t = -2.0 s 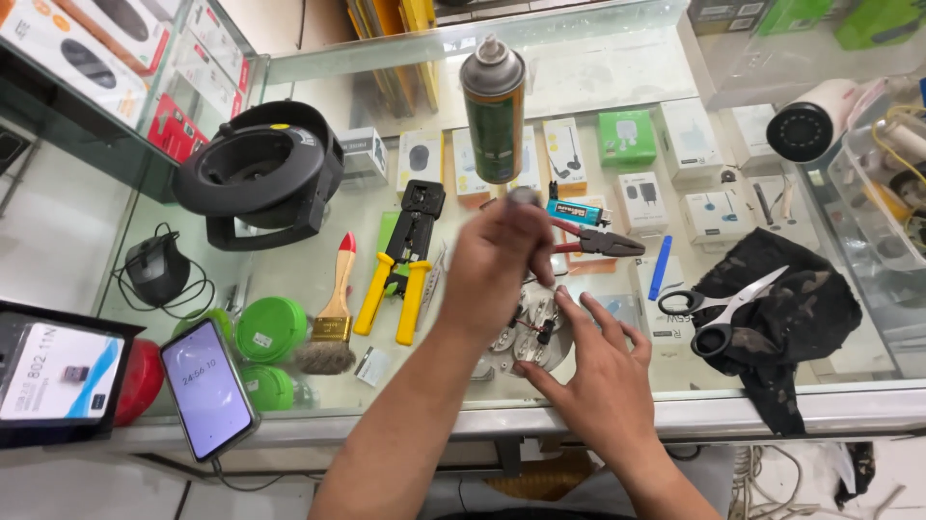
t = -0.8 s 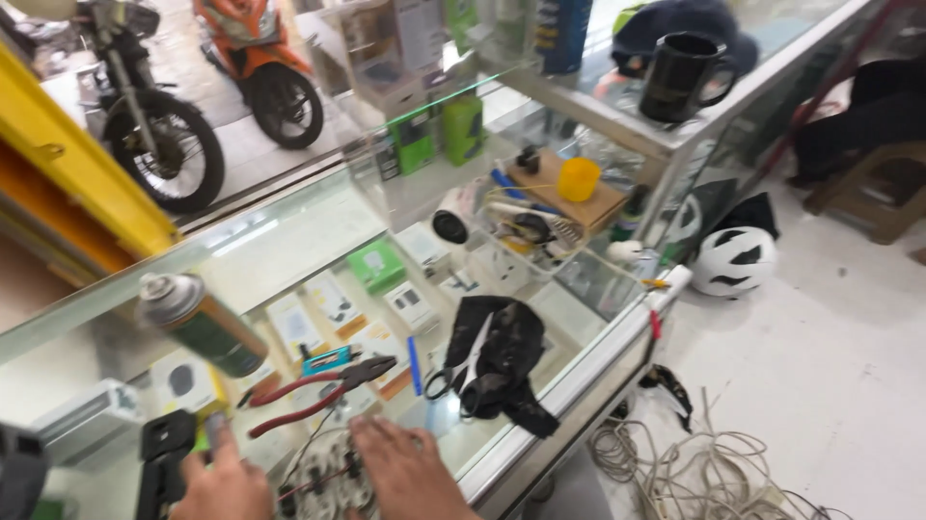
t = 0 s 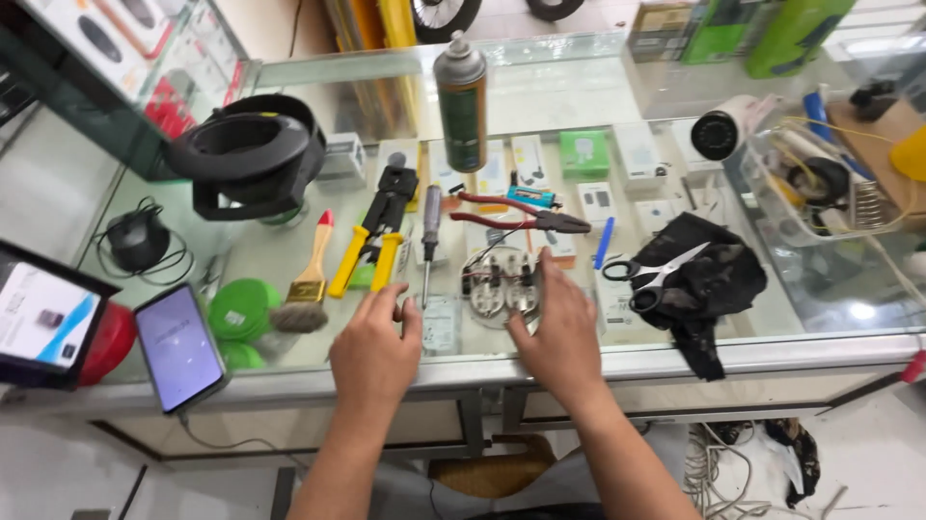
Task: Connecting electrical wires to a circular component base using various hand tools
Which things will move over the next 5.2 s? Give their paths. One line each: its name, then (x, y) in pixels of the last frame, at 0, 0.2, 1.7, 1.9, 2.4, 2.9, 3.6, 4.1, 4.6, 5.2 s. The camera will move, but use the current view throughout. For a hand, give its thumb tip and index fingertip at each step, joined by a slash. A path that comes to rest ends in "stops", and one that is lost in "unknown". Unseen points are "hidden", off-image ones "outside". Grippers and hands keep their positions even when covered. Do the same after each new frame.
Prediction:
round component base with wires: (502, 286) (502, 286) (498, 281) (501, 280) (502, 281) (498, 282) (491, 283) (483, 280) stops
left hand: (409, 301)/(406, 286) (411, 322)/(416, 303) (482, 295)/(477, 257) (488, 291)/(487, 255) (503, 284)/(506, 256) unknown
right hand: (515, 318)/(547, 250) (519, 306)/(525, 253) (509, 300)/(519, 262) (506, 301)/(525, 248) (529, 285)/(536, 249) (556, 281)/(551, 254) (515, 303)/(515, 266) (524, 273)/(509, 252) (523, 276)/(515, 268) (514, 283)/(508, 262)

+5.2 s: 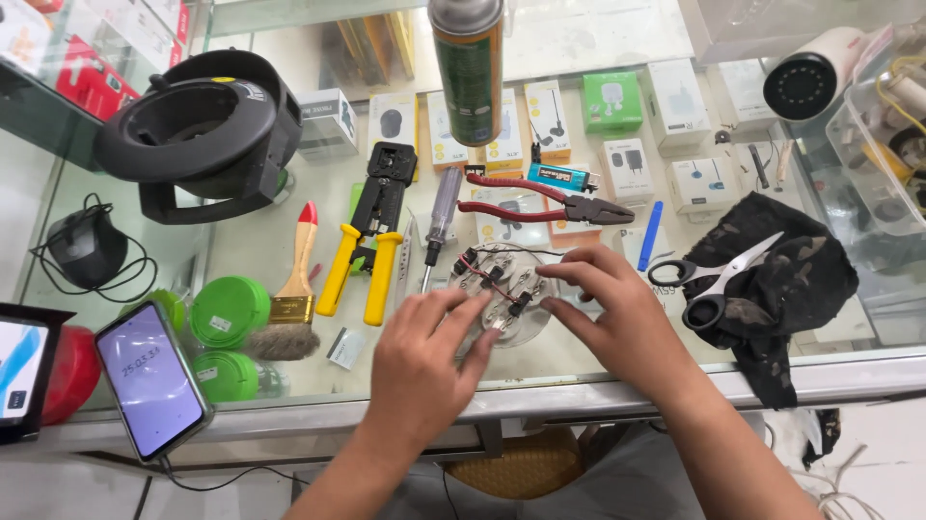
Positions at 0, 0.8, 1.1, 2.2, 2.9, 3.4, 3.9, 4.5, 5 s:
round component base with wires: (501, 295) (500, 294) (497, 295) (498, 294) (494, 304) (494, 304) (494, 304) (497, 312) (499, 319)
black-handled scissors: (721, 274) (721, 274) (721, 274) (721, 274) (721, 274) (739, 260) (729, 259) stops
black camouflage cloth: (774, 280) (774, 280) (774, 280) (774, 280) (774, 280) (790, 248) (782, 268) stops
left hand: (496, 326)/(495, 295) (502, 320)/(494, 311) (500, 328)/(492, 320) (494, 331)/(490, 319) (379, 329)/(375, 304) (386, 335)/(381, 308) (398, 337)/(394, 309) (496, 346)/(461, 297) (503, 359)/(464, 301)
right hand: (545, 302)/(537, 275) (557, 317)/(538, 289) (542, 335)/(539, 275) (535, 335)/(531, 275) (793, 321)/(793, 309) (715, 311)/(719, 274) (546, 274)/(533, 252) (540, 290)/(541, 283) (542, 296)/(544, 293)

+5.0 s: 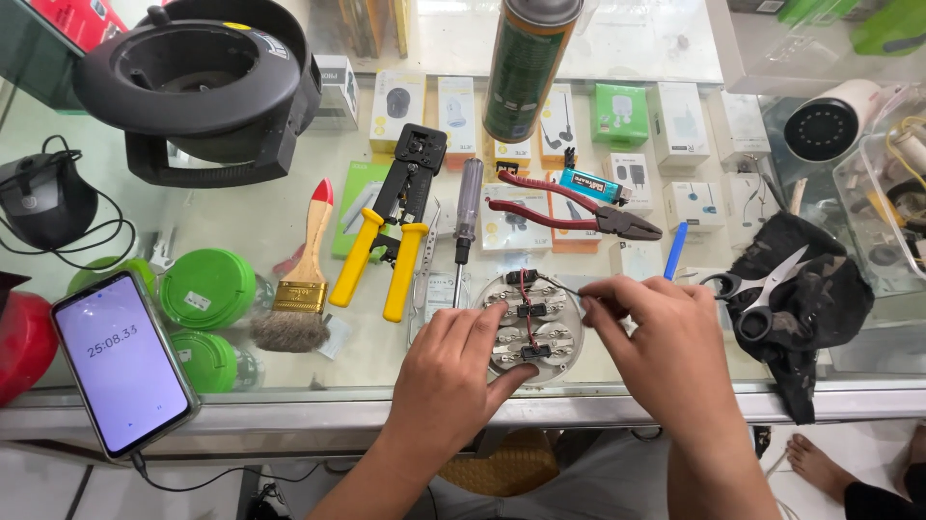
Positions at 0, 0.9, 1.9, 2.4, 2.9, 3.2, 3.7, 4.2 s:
round component base with wires: (530, 325) (524, 323) (540, 337) (540, 334) (536, 329) (542, 329) (556, 326) (556, 326)
left hand: (536, 367)/(502, 304) (536, 363)/(500, 303) (550, 392)/(526, 325) (543, 382)/(531, 325) (546, 377)/(529, 320) (541, 377)/(532, 317) (512, 352)/(510, 318) (511, 343)/(511, 312)
right hand: (584, 306)/(583, 303) (549, 325)/(532, 299) (567, 336)/(553, 311) (575, 329)/(542, 305) (556, 338)/(534, 298) (570, 348)/(553, 303) (759, 239)/(757, 219) (655, 193)/(649, 176)

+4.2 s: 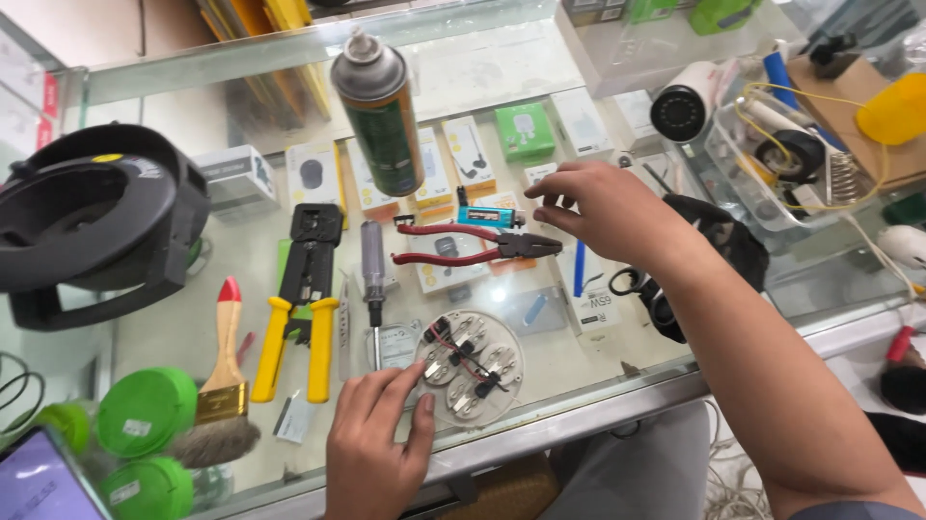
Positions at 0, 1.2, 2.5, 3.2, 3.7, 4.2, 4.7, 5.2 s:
round component base with wires: (469, 367) (459, 372) (454, 329) (464, 332) stops
teal lighter: (489, 217) (449, 403) (418, 359) (364, 278) (390, 303) (406, 297) (407, 297) (405, 307)
left hand: (427, 396)/(422, 365) (437, 425)/(426, 370) (427, 384)/(418, 360) (382, 286)/(372, 284) (412, 306)/(376, 313) (404, 304)/(393, 296) (405, 313)/(394, 292) (405, 316)/(395, 292)
right hand: (537, 213)/(532, 196) (480, 342)/(475, 338) (415, 282)/(426, 288) (419, 286)/(425, 287) (424, 273)/(433, 283) stops

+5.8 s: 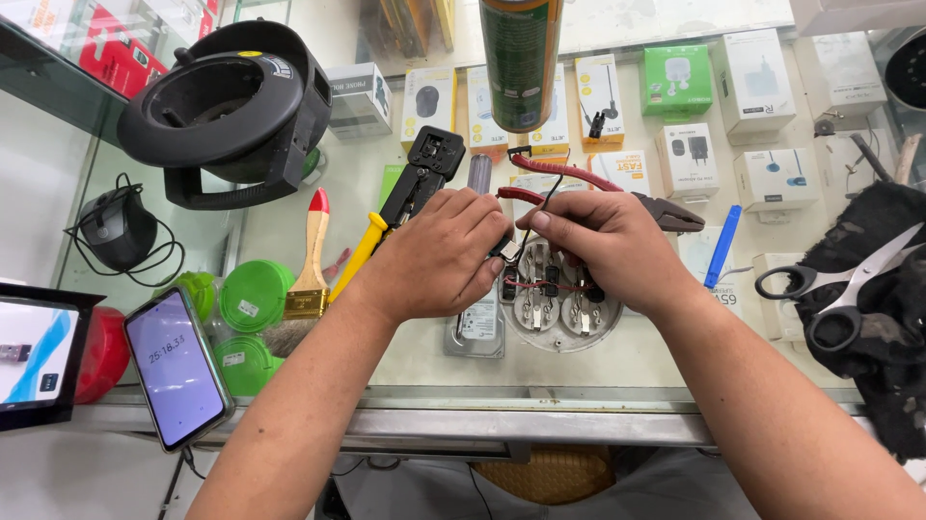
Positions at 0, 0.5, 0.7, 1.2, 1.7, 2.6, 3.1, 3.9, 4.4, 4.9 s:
teal lighter: (502, 250) (503, 251) (503, 252) (506, 249) (505, 246) (507, 236) (504, 237) (494, 230) (346, 196) (359, 226)
left hand: (501, 263)/(497, 236) (500, 262)/(499, 236) (500, 263)/(499, 236) (502, 263)/(499, 237) (500, 262)/(501, 233) (503, 250)/(499, 226) (504, 257)/(501, 228) (489, 251)/(493, 212) (343, 202)/(340, 192) (493, 261)/(503, 242)
right hand: (535, 224)/(535, 238) (539, 222)/(535, 233) (538, 220)/(534, 232) (537, 221)/(535, 235) (537, 221)/(534, 234) (540, 218)/(526, 214) (540, 220)/(526, 216) (540, 221)/(526, 218) (540, 223)/(536, 216) (541, 224)/(535, 221)

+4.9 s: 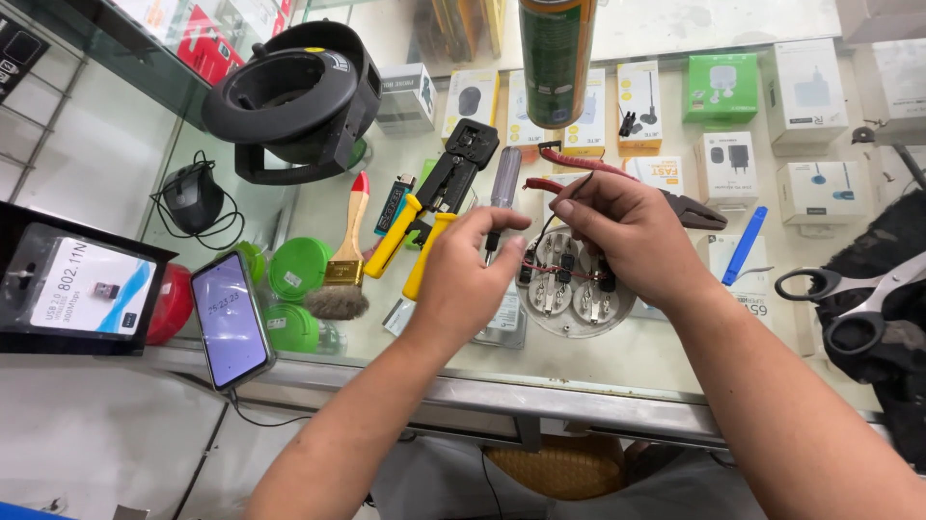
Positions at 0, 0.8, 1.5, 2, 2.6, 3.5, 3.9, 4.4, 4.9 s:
left hand: (512, 242)/(523, 225) (539, 242)/(545, 239) (487, 229)/(472, 163) (533, 247)/(512, 201) (549, 229)/(530, 191) (542, 229)/(525, 212) (529, 229)/(527, 209) (543, 227)/(557, 220) (546, 236)/(560, 231)

